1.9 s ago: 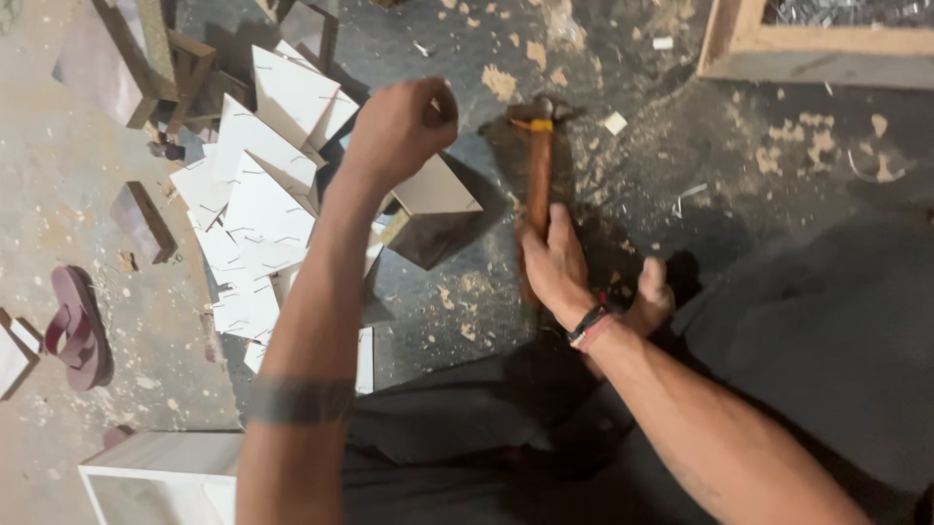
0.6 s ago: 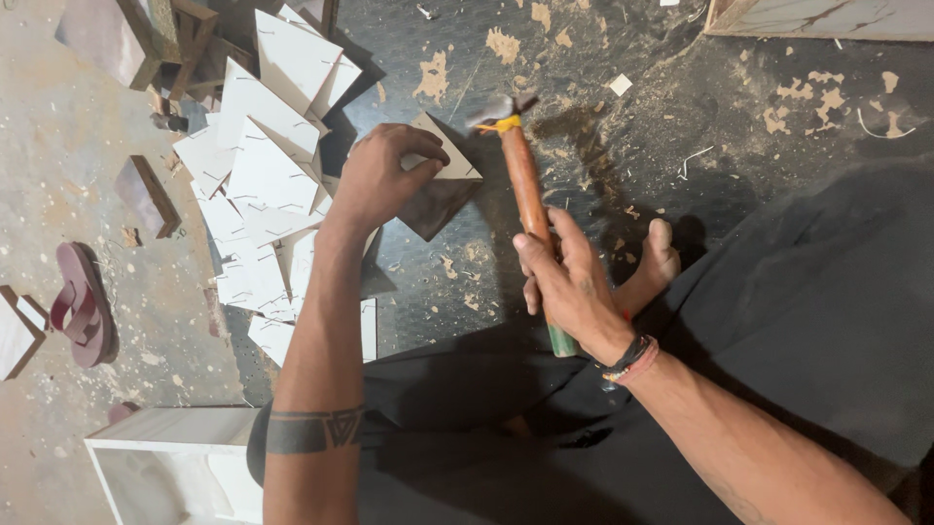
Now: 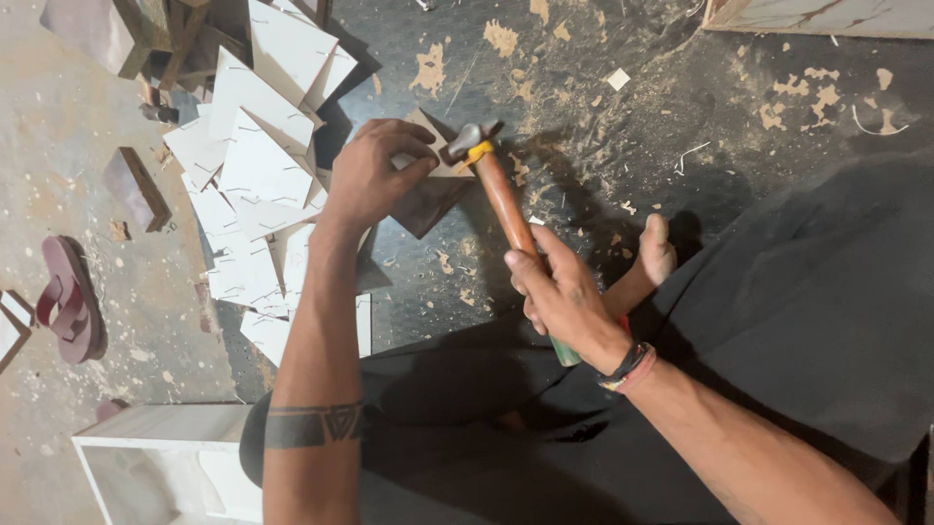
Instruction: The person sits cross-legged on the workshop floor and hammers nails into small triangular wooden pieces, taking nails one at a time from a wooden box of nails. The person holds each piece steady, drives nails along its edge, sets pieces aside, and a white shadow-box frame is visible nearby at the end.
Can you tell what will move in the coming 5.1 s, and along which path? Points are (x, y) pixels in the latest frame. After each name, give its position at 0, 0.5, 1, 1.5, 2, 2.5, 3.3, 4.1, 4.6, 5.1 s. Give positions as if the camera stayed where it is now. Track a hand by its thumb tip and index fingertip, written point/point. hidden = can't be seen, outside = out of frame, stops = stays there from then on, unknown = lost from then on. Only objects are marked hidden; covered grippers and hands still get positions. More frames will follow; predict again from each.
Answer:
claw hammer with wooden handle: (511, 219) (508, 216) (505, 174) (494, 174) (375, 291) (375, 291) (375, 291) (375, 291) (414, 255) (458, 288)
triangular wooden assembly with white face: (428, 172) (418, 170) (391, 149) (388, 153) (394, 155) (397, 162) (407, 168) (406, 177) (396, 189) (394, 200)
left hand: (431, 164)/(430, 157) (412, 169)/(413, 152) (383, 178)/(340, 158) (376, 176)/(340, 158) (380, 200)/(361, 157) (388, 210)/(379, 175) (406, 202)/(394, 174) (403, 206)/(378, 175) (393, 208)/(385, 192) (388, 224)/(380, 213)
right hand: (507, 260)/(506, 251) (510, 239)/(511, 240) (520, 186)/(523, 190) (515, 188)/(526, 185) (415, 177)/(402, 141) (443, 170)/(427, 153) (435, 185)/(429, 169) (441, 189)/(429, 176) (476, 200)/(499, 154) (513, 248)/(514, 229)

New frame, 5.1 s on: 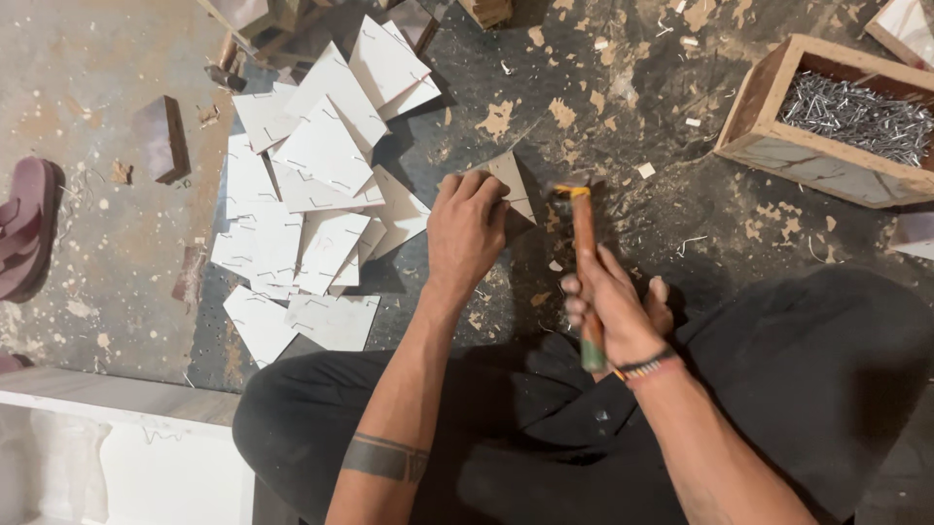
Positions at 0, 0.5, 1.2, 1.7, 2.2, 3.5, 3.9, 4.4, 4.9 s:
claw hammer with wooden handle: (585, 255) (604, 282) (573, 295) (588, 298) (587, 255) (597, 257) stops
triangular wooden assembly with white face: (506, 190) (504, 200) (499, 211) (506, 216) (506, 221) (513, 223) (501, 174) (450, 189) (474, 211)
left hand: (504, 205)/(502, 193) (505, 215)/(500, 204) (497, 227)/(493, 215) (486, 236)/(478, 200) (500, 238)/(480, 219) (495, 251)/(508, 206) (483, 228)/(459, 193) (456, 234)/(434, 221) (469, 252)/(456, 248)
right hand: (586, 258)/(577, 248) (605, 281)/(591, 276) (573, 302)/(560, 292) (588, 301)/(579, 294) (585, 257)/(578, 258) (516, 261)/(518, 188) (513, 216)/(481, 167) (467, 229)/(417, 206) (501, 235)/(497, 210)

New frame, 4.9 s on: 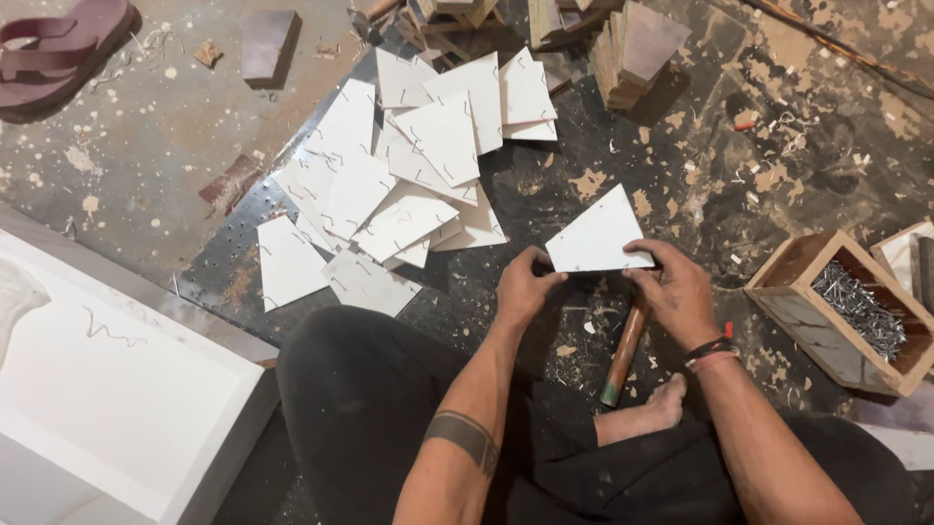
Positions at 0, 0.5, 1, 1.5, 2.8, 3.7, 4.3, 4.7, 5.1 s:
claw hammer with wooden handle: (632, 328) (632, 328) (632, 328) (632, 328) (712, 304) (665, 297) (732, 312) (686, 326) (818, 325)
triangular wooden assembly with white face: (598, 238) (611, 248) (620, 240) (637, 240) (609, 241) (616, 245) (621, 248) (677, 246) (731, 246)
left hand: (565, 274)/(548, 265) (568, 279)/(549, 248) (569, 270)/(559, 252) (569, 268)/(564, 260) (561, 260)/(565, 242) (571, 264)/(568, 243) (585, 246)/(580, 231) (576, 274)/(579, 243) (688, 257)/(720, 210)
right hand: (628, 271)/(632, 246) (627, 285)/(634, 262) (629, 280)/(639, 260) (636, 280)/(644, 258) (704, 337)/(725, 294) (666, 333)/(673, 292) (699, 342)/(708, 316) (674, 358)/(679, 319) (789, 354)/(805, 323)

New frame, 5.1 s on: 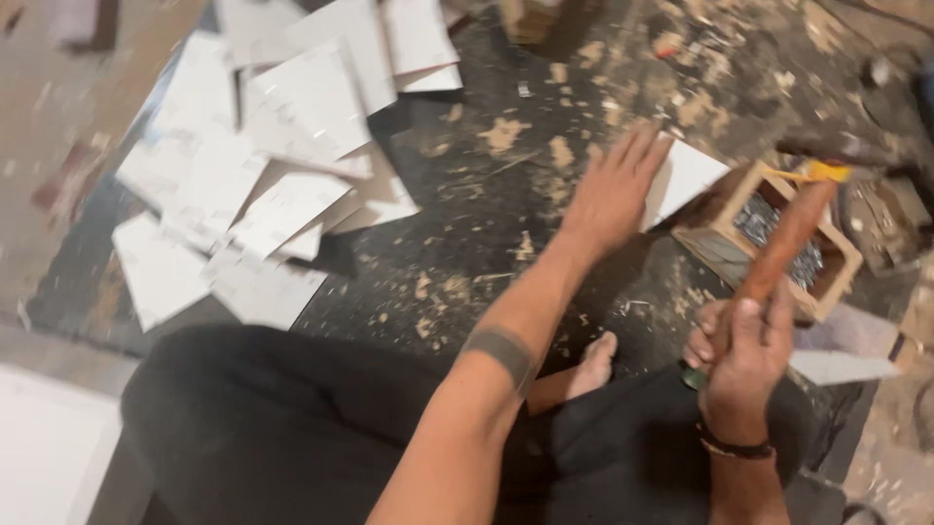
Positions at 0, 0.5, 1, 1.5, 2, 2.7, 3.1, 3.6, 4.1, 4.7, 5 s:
claw hammer with wooden handle: (773, 255) (693, 257) (666, 251) (677, 262) (619, 260) (551, 272) (558, 265) (574, 253) (652, 228) (563, 261) (622, 233)
triangular wooden assembly with white face: (679, 178) (605, 198) (520, 219) (509, 226) (499, 231) (497, 241) (496, 240) (491, 238) (487, 241) stops
left hand: (632, 193)/(665, 133) (552, 209)/(532, 206) (501, 229)/(491, 242) (497, 231)/(491, 242) (490, 234)/(484, 243) (466, 237)/(436, 254) (454, 224)/(442, 194) (448, 222)/(437, 192) (447, 225)/(440, 201) (444, 227)/(435, 196) (441, 229)/(434, 195)
right hand: (748, 301)/(764, 260) (699, 285)/(691, 259) (633, 302)/(640, 271) (620, 299)/(629, 274) (577, 285)/(593, 258) (548, 303)/(545, 284) (568, 293)/(559, 277) (581, 284)/(570, 271) (623, 274)/(606, 267) (563, 282)/(558, 265) (593, 285)/(586, 270)

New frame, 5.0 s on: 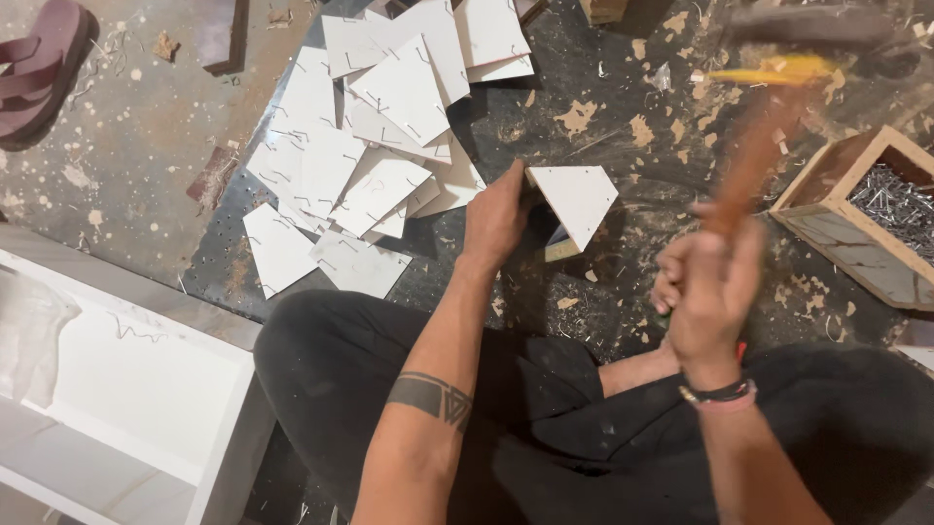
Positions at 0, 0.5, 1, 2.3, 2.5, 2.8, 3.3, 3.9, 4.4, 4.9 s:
claw hammer with wooden handle: (741, 182) (770, 214) (769, 219) (659, 240) (656, 237) (616, 251) (596, 245) (617, 241) (607, 256) (665, 261)
triangular wooden assembly with white face: (574, 203) (575, 205) (573, 205) (571, 210) (571, 210) (565, 213) (564, 216) (560, 217) (558, 229) (565, 231)
left hand: (526, 197)/(519, 162) (532, 196)/(522, 166) (528, 199)/(520, 163) (540, 175)/(539, 170) (540, 172)/(547, 170) (524, 165)/(541, 166) (516, 164)/(530, 163) (510, 168)/(523, 163) (524, 179)/(531, 174) (541, 188)/(543, 188)
right hand: (704, 241)/(693, 227) (708, 261)/(702, 251) (705, 261)/(670, 272) (639, 266)/(639, 273) (639, 267)/(637, 263) (608, 292)/(634, 261) (603, 279)/(615, 242) (615, 289)/(636, 252) (603, 292)/(619, 261) (647, 305)/(671, 270)

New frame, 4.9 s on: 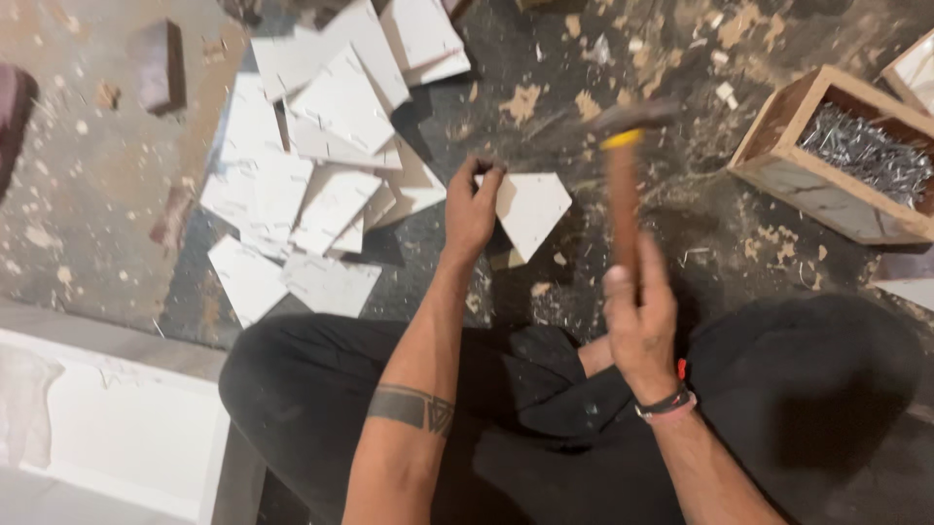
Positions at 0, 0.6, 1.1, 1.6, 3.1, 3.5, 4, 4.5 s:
claw hammer with wooden handle: (625, 226) (615, 252) (581, 274) (618, 263) (645, 177) stops
triangular wooden assembly with white face: (528, 211) (526, 222) (524, 230) (525, 226) (525, 174) (513, 167) (523, 168) (524, 191)
white trapezoid panel with nails: (343, 99) (343, 99) (343, 99) (343, 99) (343, 99) (345, 84) (368, 80) (513, 131)
white trapezoid panel with nails: (328, 144) (328, 144) (328, 144) (328, 144) (328, 144) (328, 144) (380, 130) hidden
left hand: (496, 172)/(500, 171) (493, 180)/(502, 177) (496, 182)/(503, 180) (466, 166)/(449, 183) (501, 230)/(499, 187) (331, 91)/(285, 71) (349, 69)/(305, 54) (513, 123)/(461, 103)
right hand: (615, 274)/(635, 235) (605, 283)/(634, 259) (584, 309)/(599, 272) (620, 258)/(602, 251) (591, 209)/(604, 181) (586, 199)/(594, 178) (559, 210)/(573, 174) (535, 218)/(571, 180)

